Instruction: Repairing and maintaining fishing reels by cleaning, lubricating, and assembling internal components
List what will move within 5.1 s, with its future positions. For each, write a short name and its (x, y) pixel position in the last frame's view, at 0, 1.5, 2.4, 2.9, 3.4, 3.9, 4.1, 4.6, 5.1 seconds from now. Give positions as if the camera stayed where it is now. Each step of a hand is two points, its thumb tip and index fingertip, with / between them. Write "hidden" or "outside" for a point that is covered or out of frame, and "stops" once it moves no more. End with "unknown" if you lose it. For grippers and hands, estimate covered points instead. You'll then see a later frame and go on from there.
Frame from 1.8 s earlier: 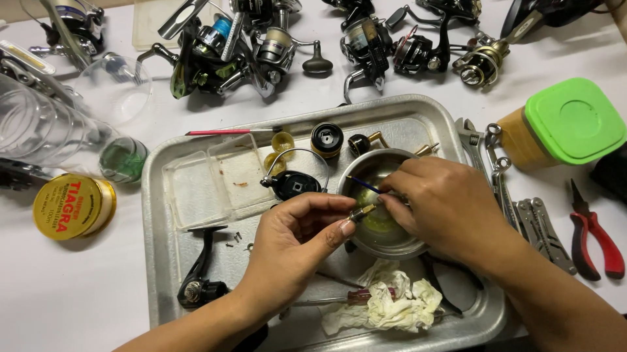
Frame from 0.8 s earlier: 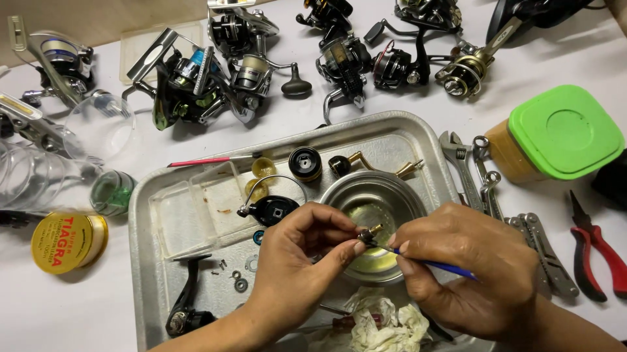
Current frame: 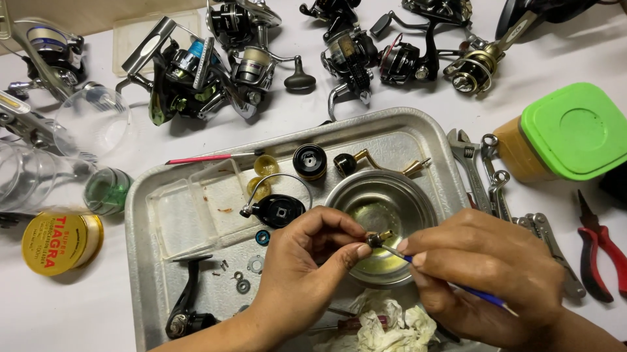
brass pinion gear with bearing: (377, 239) (378, 250) (380, 250) (381, 250) (378, 253) (383, 260) (379, 250) (372, 250) (369, 243)
blue-handled small brush: (446, 278) (391, 217) (379, 192) stops
right hand: (416, 267)/(418, 259) (402, 236)/(397, 204) (437, 222)/(431, 207) (390, 255)/(386, 241) (390, 261)/(385, 242) (392, 267)/(394, 245) (381, 257)/(384, 238) (384, 258)/(384, 241) (374, 249)/(373, 233)

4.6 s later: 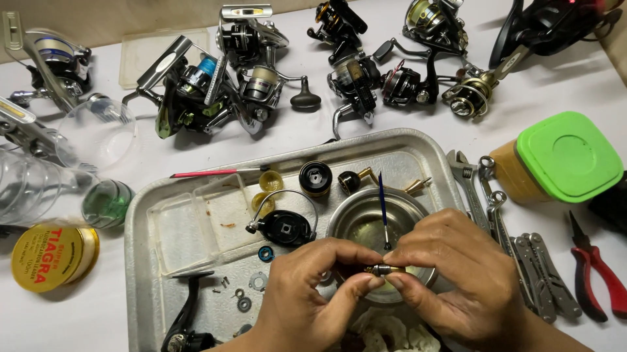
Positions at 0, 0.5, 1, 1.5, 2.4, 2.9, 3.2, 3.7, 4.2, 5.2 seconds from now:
right hand: (395, 277)/(393, 261) (384, 269)/(382, 252) (386, 269)/(381, 252) (384, 271)/(387, 257) (391, 285)/(392, 273) (388, 280)/(389, 268) (390, 278)/(388, 264) (391, 272)/(392, 262) (384, 266)/(385, 257) (387, 270)/(384, 265)

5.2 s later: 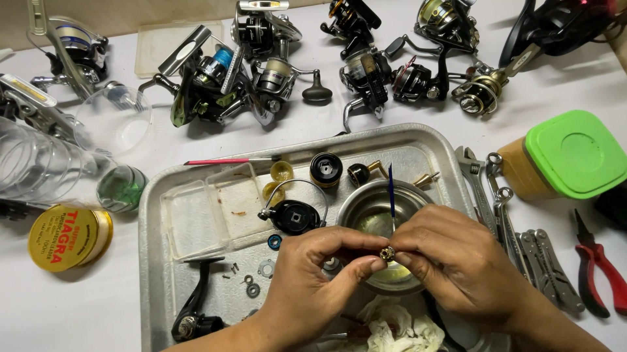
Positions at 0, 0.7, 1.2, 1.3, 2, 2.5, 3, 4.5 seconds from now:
right hand: (396, 256)/(392, 253) (399, 259)/(398, 252) (398, 259)/(403, 252) (397, 259)/(402, 252) (397, 259)/(406, 249) (401, 257)/(412, 251) (399, 256)/(412, 253) (394, 250)/(399, 245)

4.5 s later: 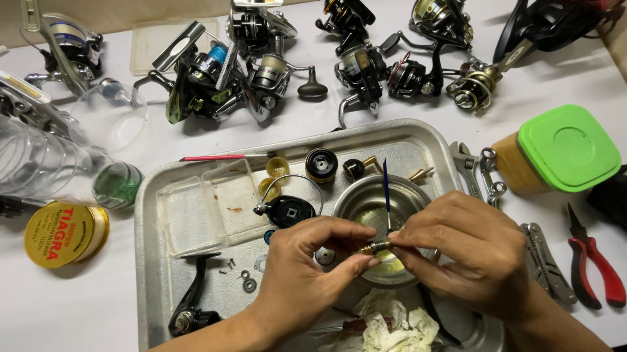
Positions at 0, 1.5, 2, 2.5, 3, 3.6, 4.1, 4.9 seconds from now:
brass pinion gear with bearing: (376, 247) (385, 244) (381, 246) (382, 243) (380, 249) (373, 251) (375, 253) (376, 260)
left hand: (380, 259)/(373, 239) (374, 252)/(376, 238) (371, 252)/(373, 242) (370, 251)/(370, 240) (378, 257)/(376, 244) (374, 260)/(376, 245) (377, 262)/(373, 250) (380, 271)/(374, 255)
right hand: (388, 243)/(393, 238) (398, 245)/(401, 238) (394, 252)/(395, 242) (396, 244)/(398, 236) (393, 255)/(394, 243) (384, 264)/(392, 243) (389, 257)/(390, 243) (392, 261)/(390, 248)

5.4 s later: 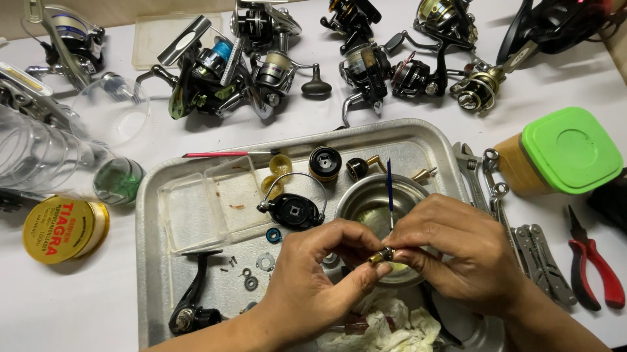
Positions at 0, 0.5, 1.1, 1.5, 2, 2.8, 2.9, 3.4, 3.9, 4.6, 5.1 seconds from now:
brass pinion gear with bearing: (381, 255) (385, 253) (388, 247) (387, 247) (386, 239) (381, 248) (380, 249) (383, 257) (392, 263) (395, 265) (395, 259)
left hand: (387, 266)/(377, 252) (386, 263)/(381, 250) (378, 258)/(382, 242) (376, 254)/(382, 242) (370, 242)/(376, 235) (383, 257)/(380, 244) (384, 257)/(379, 245) (384, 261)/(382, 249) (388, 265)/(385, 261) (391, 268)/(386, 263) (393, 268)/(387, 254)
right hand: (391, 254)/(388, 245) (393, 253)/(388, 243) (397, 245)/(392, 238) (397, 245)/(393, 238) (398, 243)/(399, 235) (396, 249)/(392, 237) (395, 250)/(389, 236) (396, 257)/(393, 246) (391, 254)/(387, 243) (389, 258)/(387, 249) (393, 265)/(391, 253)

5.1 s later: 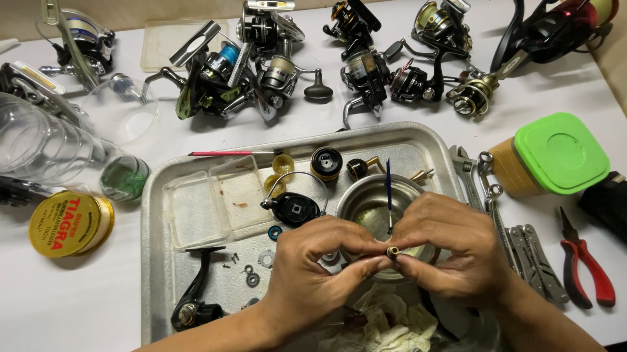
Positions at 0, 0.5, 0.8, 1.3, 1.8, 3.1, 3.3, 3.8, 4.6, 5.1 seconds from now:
brass pinion gear with bearing: (393, 252) (392, 250) (391, 251) (389, 255) (364, 224) (366, 225) (367, 233) (375, 242) (382, 248) (381, 247)
blue-handled small brush: (389, 197) (389, 197) (389, 197) (389, 197) (389, 197) hidden hidden (451, 236) (437, 248) (439, 253)
round steel bowl: (388, 228) (388, 228) (388, 228) (388, 228) (388, 228) (376, 239) stops
left hand: (391, 260)/(385, 247) (389, 258)/(381, 250) (388, 257)/(384, 248) (389, 258)/(383, 247) (363, 230)/(363, 220) (368, 236)/(370, 218) (367, 240)/(370, 225) (371, 250)/(375, 236) (377, 257)/(377, 240) (376, 256)/(375, 242)
right hand: (391, 258)/(390, 247) (390, 258)/(396, 249) (392, 248)/(398, 237) (391, 250)/(399, 239) (387, 202)/(406, 191) (394, 234)/(401, 223) (396, 233)/(401, 226) (434, 246)/(448, 232) (417, 251)/(429, 242) (417, 252)/(425, 246)

